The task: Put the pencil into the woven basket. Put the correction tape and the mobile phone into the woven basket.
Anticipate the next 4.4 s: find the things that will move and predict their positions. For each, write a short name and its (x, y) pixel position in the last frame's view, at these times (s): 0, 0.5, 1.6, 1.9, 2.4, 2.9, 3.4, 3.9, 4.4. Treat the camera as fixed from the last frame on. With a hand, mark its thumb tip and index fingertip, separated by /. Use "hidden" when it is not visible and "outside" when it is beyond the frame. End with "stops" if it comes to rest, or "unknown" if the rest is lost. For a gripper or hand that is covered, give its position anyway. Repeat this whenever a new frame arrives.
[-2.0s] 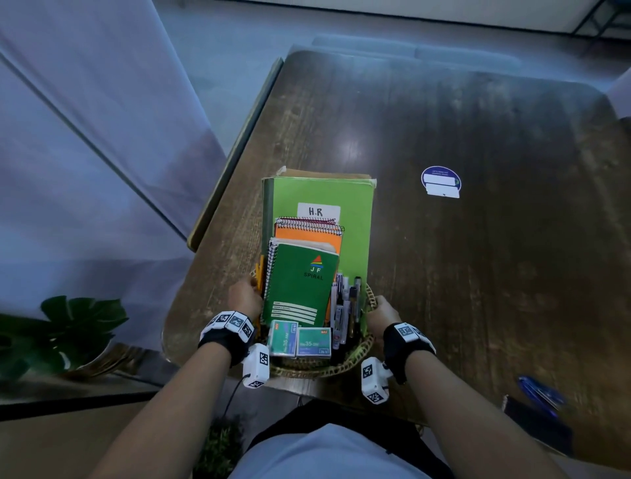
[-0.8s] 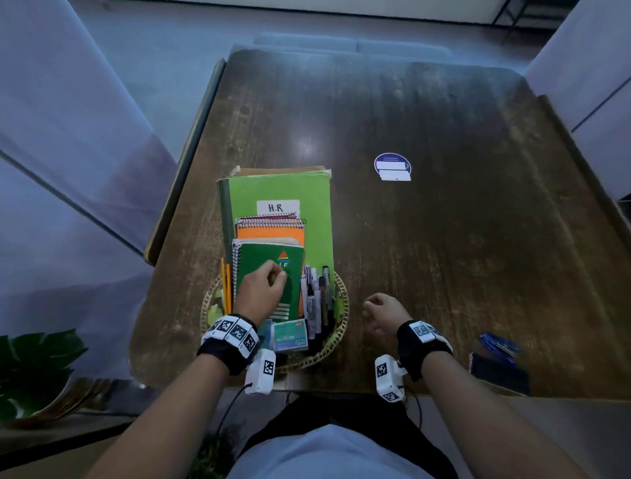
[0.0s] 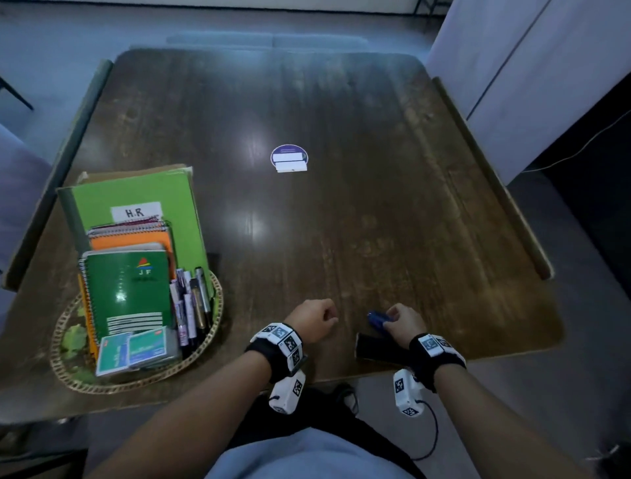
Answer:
blue correction tape: (379, 320) (381, 316) (191, 302) (148, 311) (140, 317) (146, 320) (149, 319) (150, 319) hidden
left hand: (336, 316)/(335, 317) (370, 320)/(366, 308) (186, 310)/(187, 298) (142, 318)/(145, 307) (133, 324)/(133, 314) (139, 325)/(141, 315) (148, 322)/(142, 322) (143, 322)/(138, 329) (158, 300)/(161, 300)
right hand: (384, 323)/(388, 317) (384, 328)/(387, 308) (196, 313)/(196, 302) (155, 312)/(155, 306) (144, 318)/(142, 308) (146, 316)/(151, 311) (154, 318)/(155, 326) (152, 320)/(154, 331) (170, 298)/(165, 299)

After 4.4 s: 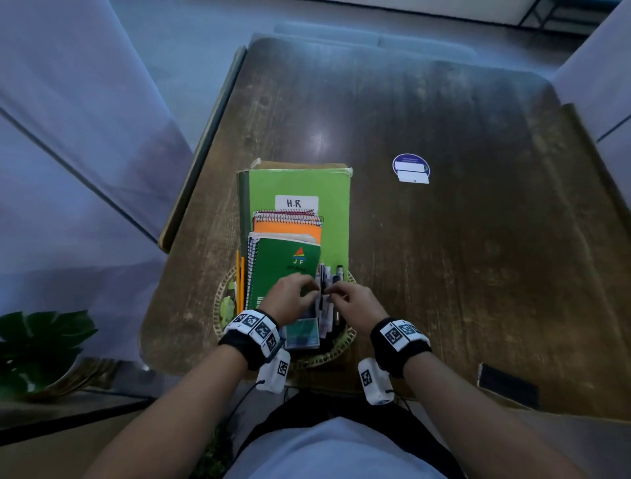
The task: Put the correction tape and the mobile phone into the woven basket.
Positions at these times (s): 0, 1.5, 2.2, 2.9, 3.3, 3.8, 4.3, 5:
black mobile phone: (508, 385) (510, 385) (465, 350) (331, 307) (288, 320) (283, 331) (284, 316) (288, 295)
left hand: (318, 292)/(318, 292) (495, 393)/(491, 361) (451, 361)/(448, 337) (321, 322)/(322, 292) (281, 336)/(278, 308) (269, 347)/(276, 317) (269, 331)/(274, 300) (263, 306)/(272, 283)
right hand: (333, 294)/(324, 292) (526, 397)/(518, 372) (481, 369)/(471, 340) (343, 325)/(346, 298) (299, 333)/(302, 308) (292, 344)/(296, 317) (293, 327)/(294, 299) (301, 306)/(300, 279)

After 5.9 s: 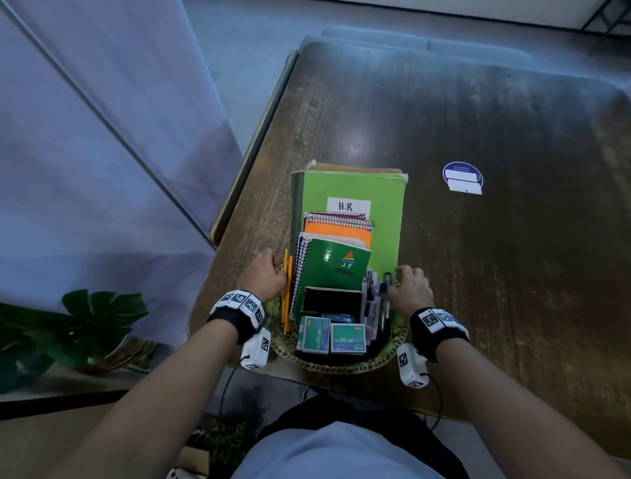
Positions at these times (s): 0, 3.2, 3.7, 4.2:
round woven basket: (337, 316) (480, 177) (470, 182) (472, 182)
left hand: (279, 270)/(276, 268) (429, 161)/(424, 164) stops
right hand: (392, 288)/(398, 272) (536, 174)/(531, 174) (520, 179)/(516, 179) (519, 178)/(516, 177)

